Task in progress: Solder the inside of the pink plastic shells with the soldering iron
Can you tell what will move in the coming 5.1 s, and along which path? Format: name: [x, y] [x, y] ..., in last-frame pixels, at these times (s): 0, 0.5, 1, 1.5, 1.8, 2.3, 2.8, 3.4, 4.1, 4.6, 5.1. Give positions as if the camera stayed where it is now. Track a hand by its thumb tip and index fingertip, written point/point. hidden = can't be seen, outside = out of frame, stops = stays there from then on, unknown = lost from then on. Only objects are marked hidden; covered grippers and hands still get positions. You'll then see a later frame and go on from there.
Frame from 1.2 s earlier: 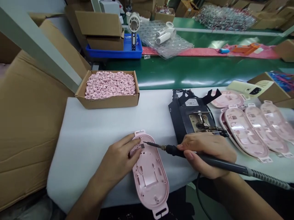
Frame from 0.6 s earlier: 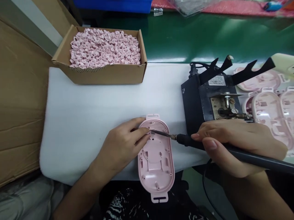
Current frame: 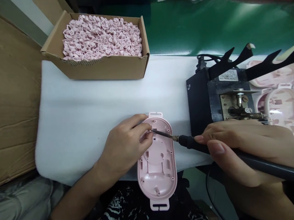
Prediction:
black-handled soldering iron: [220, 151] [216, 151] [213, 151] [213, 149] [213, 147] [252, 183] [194, 152] [202, 164] [230, 188] [244, 180] [248, 170]
pink oval plastic shell: [157, 160] [157, 160] [157, 160] [157, 160] [157, 160] [232, 148] outside [293, 113] stops
pink oval plastic shell: hidden hidden [85, 106] [85, 106] [85, 106] [85, 106] [85, 106] [85, 106] [123, 129] [147, 130] [157, 153]

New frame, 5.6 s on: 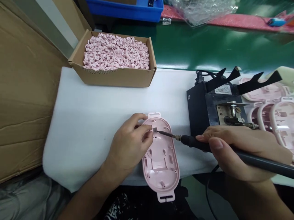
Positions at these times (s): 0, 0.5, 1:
black-handled soldering iron: [220, 150] [211, 148] [210, 146]
right hand: [206, 136]/[203, 143] [202, 135]/[198, 142] [201, 132]/[198, 140]

